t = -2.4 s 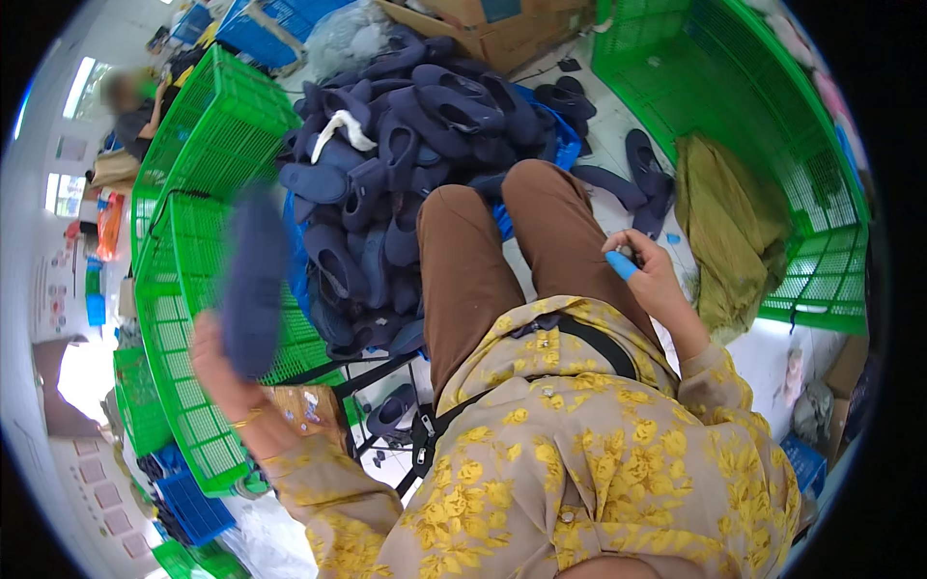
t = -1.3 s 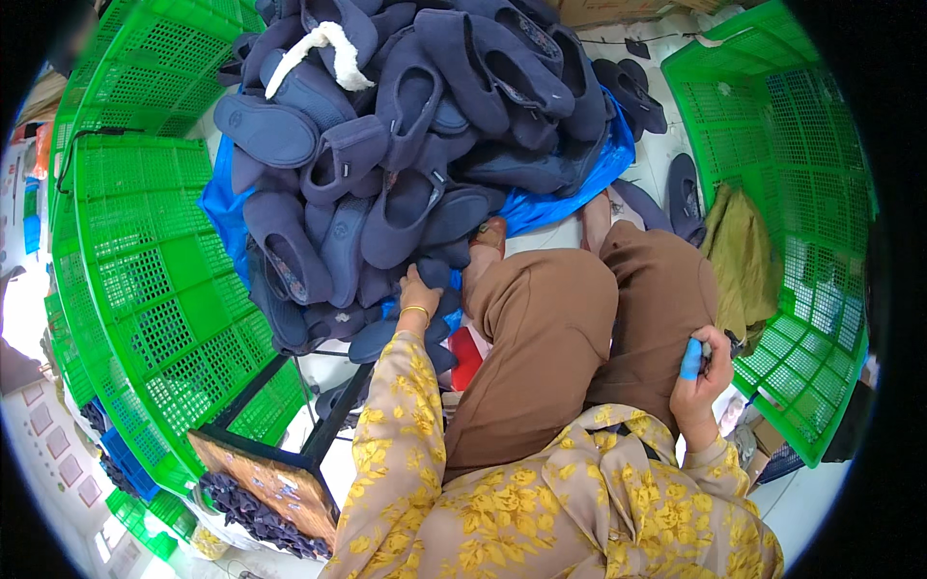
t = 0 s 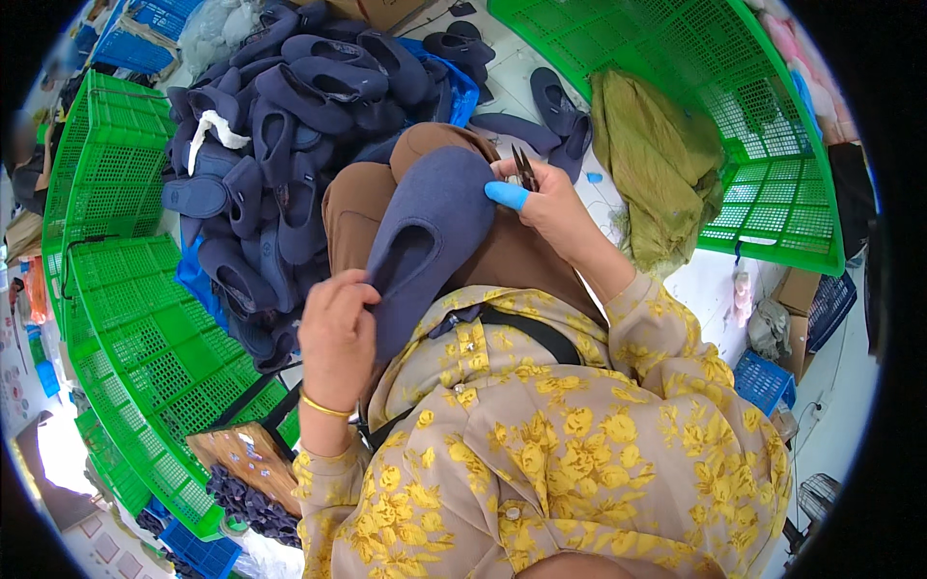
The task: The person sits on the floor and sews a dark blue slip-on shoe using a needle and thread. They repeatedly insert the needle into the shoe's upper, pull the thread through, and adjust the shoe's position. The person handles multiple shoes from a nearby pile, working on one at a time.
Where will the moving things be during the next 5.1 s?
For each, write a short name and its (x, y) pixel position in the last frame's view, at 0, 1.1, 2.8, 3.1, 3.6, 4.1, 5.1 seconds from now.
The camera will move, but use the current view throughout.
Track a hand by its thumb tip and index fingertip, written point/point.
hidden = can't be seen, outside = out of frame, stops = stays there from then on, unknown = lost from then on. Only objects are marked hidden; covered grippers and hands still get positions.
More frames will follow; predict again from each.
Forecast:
dark blue slip-on shoe: (424, 239) (412, 268) stops
dark blue fabric bow: (459, 317) (462, 334) (456, 392) stops
black thread snips: (526, 174) (553, 291) (534, 357) (529, 370) (524, 374) (516, 360) (516, 350)
left hand: (359, 310)/(369, 294) (445, 352)/(440, 346) (438, 394)/(434, 391) (437, 398)/(430, 396) (442, 394)/(433, 392) (452, 388)/(438, 380) (451, 392)/(457, 382)
right hand: (493, 191)/(491, 183) (529, 300)/(528, 289) (531, 374)/(479, 373) (531, 382)/(476, 383) (528, 389)/(500, 390) (516, 379)/(474, 374) (515, 383)/(469, 385)

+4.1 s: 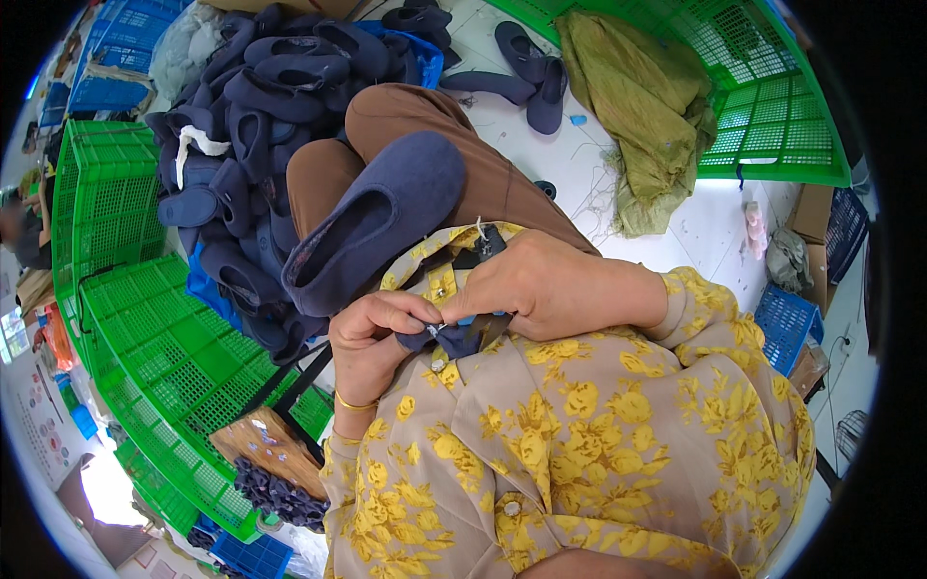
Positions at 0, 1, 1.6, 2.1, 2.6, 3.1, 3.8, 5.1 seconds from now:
dark blue fabric bow: (437, 334) (438, 338) (446, 334) (456, 326) (422, 305) (452, 288) (440, 268) (419, 207)
black thread snips: (491, 295) (491, 286) (489, 282) (489, 279) (457, 269) (504, 228) (559, 225) (477, 194)
sewing needle with thread: (437, 324) (438, 329) (443, 327) (452, 319) (421, 290) (429, 266) (483, 217) (428, 205)
left hand: (430, 335)/(413, 327) (430, 339)/(434, 327) (437, 337)/(439, 324) (448, 333)/(445, 319) (424, 299)/(421, 292) (436, 293)/(438, 287) (422, 254)/(429, 267) (397, 225)/(403, 222)
right hand: (497, 318)/(445, 315) (497, 322)/(443, 327) (497, 316)/(452, 324) (489, 316)/(458, 305) (456, 297)/(428, 286) (450, 245)/(442, 237) (545, 229)/(517, 193) (439, 210)/(444, 206)

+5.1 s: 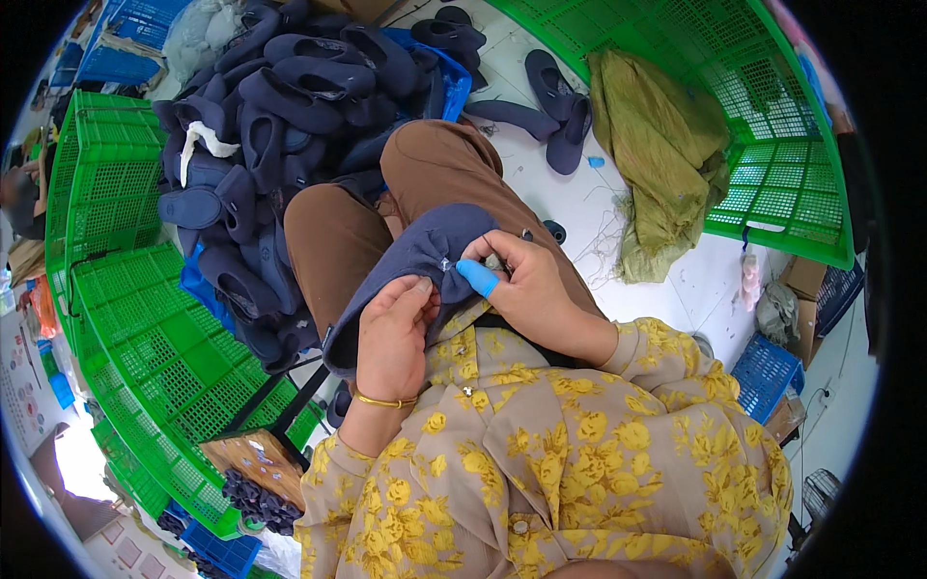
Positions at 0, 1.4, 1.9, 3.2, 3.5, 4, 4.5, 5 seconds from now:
dark blue slip-on shoe: (407, 278) (415, 273) (415, 271) (405, 275) (419, 284) stops
dark blue fabric bow: (445, 266) (437, 283) (434, 283) (437, 283) (442, 298) (453, 301) (454, 299) (454, 292)
black thread snips: (505, 261) (499, 288) (483, 288) (466, 264) (630, 123) (575, 238) (506, 304) (512, 276)
sewing needle with thread: (455, 265) (454, 285) (443, 283) (440, 265) (578, 119) (527, 242) (467, 296) (470, 295)
left hand: (421, 282)/(427, 278) (425, 286)/(416, 307) (422, 287)/(418, 302) (442, 292)/(443, 300) (433, 298)/(435, 304) (445, 301)/(446, 305) (440, 302)/(440, 309) (455, 299)/(454, 301)
right hand: (465, 273)/(470, 267) (479, 306)/(465, 289) (479, 304)/(460, 281) (466, 267)/(452, 255) (621, 121)/(602, 107) (565, 249)/(548, 230) (515, 315)/(478, 291) (506, 318)/(492, 299)

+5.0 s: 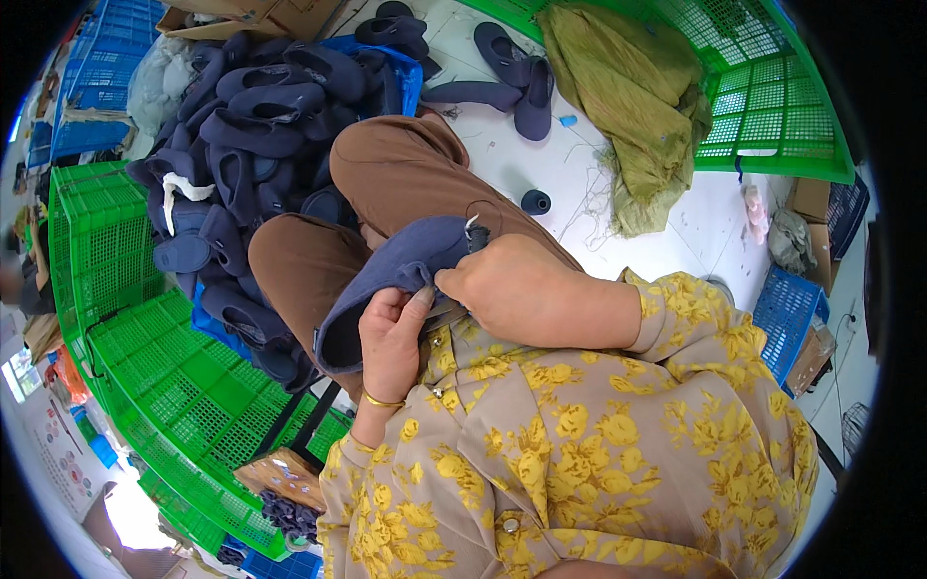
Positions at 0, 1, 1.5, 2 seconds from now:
dark blue fabric bow: (424, 285) (445, 278) (444, 276) (430, 268)
left hand: (425, 292)/(426, 293) (423, 289)/(429, 288) (427, 281)/(440, 270) (424, 284)/(434, 278)
right hand: (479, 301)/(461, 285) (482, 265)/(452, 266) (478, 258)/(446, 260) (462, 280)/(464, 246)

